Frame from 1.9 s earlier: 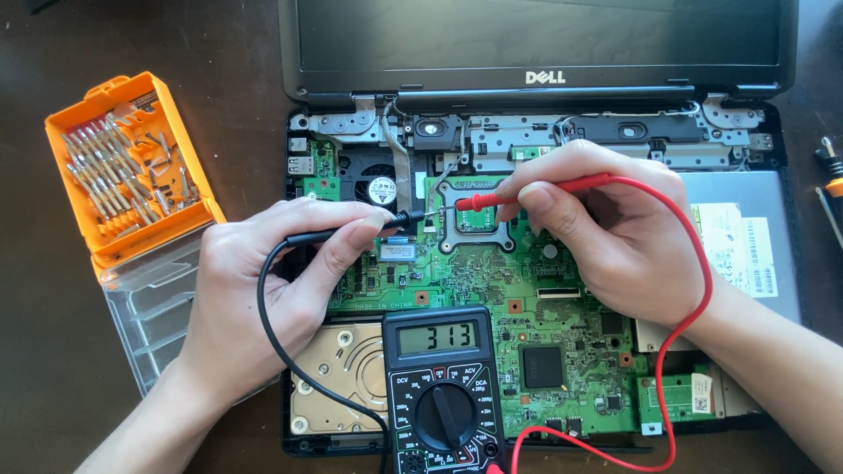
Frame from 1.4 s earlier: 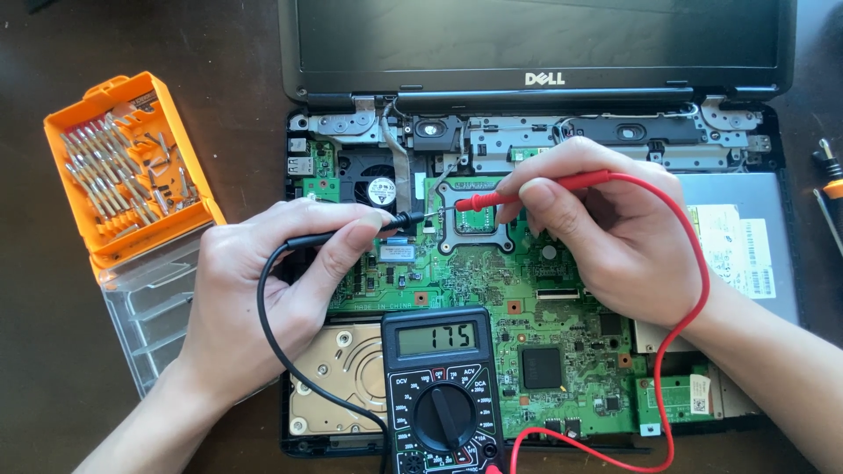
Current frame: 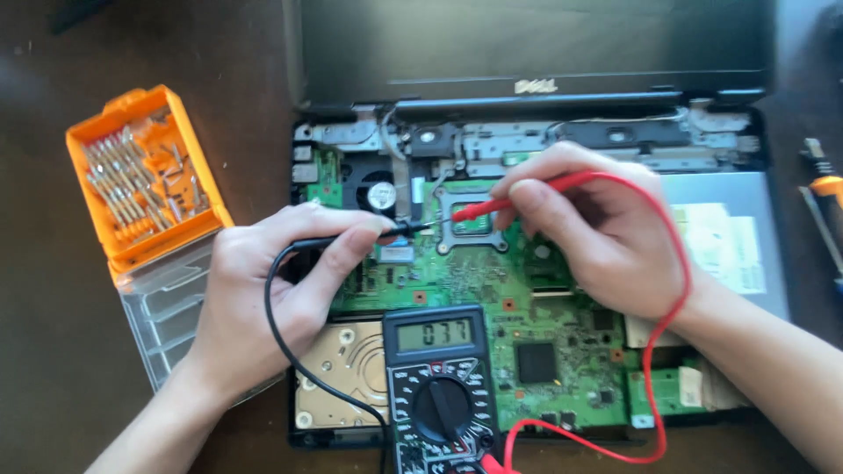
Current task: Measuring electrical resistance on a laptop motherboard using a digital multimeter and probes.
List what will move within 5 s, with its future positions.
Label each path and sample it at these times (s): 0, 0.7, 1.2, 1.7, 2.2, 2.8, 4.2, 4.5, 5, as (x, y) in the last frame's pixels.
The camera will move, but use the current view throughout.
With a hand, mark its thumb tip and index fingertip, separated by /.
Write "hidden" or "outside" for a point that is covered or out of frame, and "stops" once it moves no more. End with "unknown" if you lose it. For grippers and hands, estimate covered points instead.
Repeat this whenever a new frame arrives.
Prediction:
black multimeter probe: (358, 236) (520, 213) (514, 215) (513, 216) (516, 219) (524, 228) (531, 237) stops
red multimeter probe: (522, 198) (687, 209) (678, 222) (667, 223) (684, 224) (686, 228) (684, 221) (679, 224) (677, 225)
left hand: (370, 234)/(383, 230) (545, 215)/(548, 221) (534, 217)/(536, 214) (531, 221)/(536, 215) (535, 219)/(541, 223) (538, 233)/(548, 226) (549, 241)/(555, 241) (549, 245)/(557, 235) (546, 241)/(556, 233)
right hand: (519, 186)/(496, 193) (717, 188)/(675, 202) (692, 221)/(658, 215) (689, 220)/(654, 216) (707, 211)/(673, 221) (704, 211)/(670, 219) (706, 208)/(670, 208) (698, 212)/(668, 213) (703, 212)/(671, 218)

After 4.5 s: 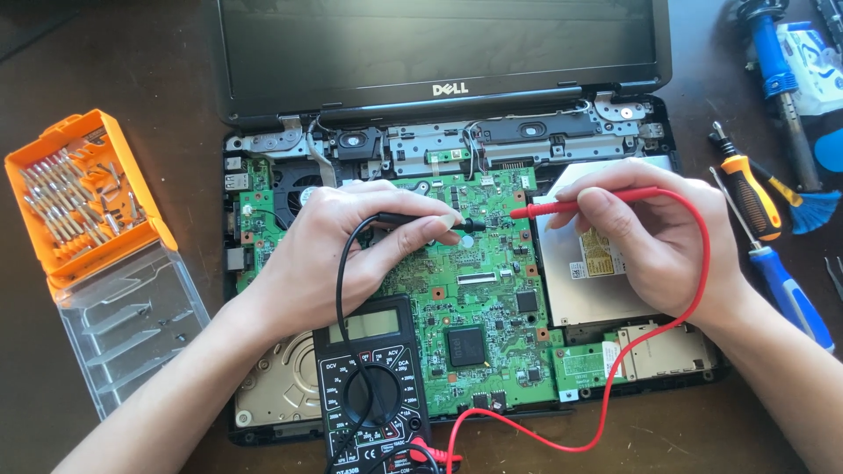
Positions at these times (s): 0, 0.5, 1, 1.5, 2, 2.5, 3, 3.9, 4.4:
black multimeter probe: (431, 222) (431, 221) (430, 221) (431, 222) (441, 257) (442, 243) (448, 252) stops
red multimeter probe: (573, 205) (572, 207) (571, 206) (571, 207) (600, 212) (593, 215) stops
left hand: (446, 231)/(457, 222) (442, 228)/(457, 220) (443, 227)/(458, 219) (442, 227)/(454, 221) (452, 272)/(465, 269) (452, 258)/(470, 248) (455, 272)/(475, 259) (457, 261)/(473, 249) (454, 260)/(472, 249)
right hand: (585, 192)/(565, 196) (589, 193)/(568, 201) (590, 192)/(565, 203) (588, 194)/(566, 204) (614, 179)/(595, 205) (607, 179)/(585, 207) (604, 181)/(583, 210) stops

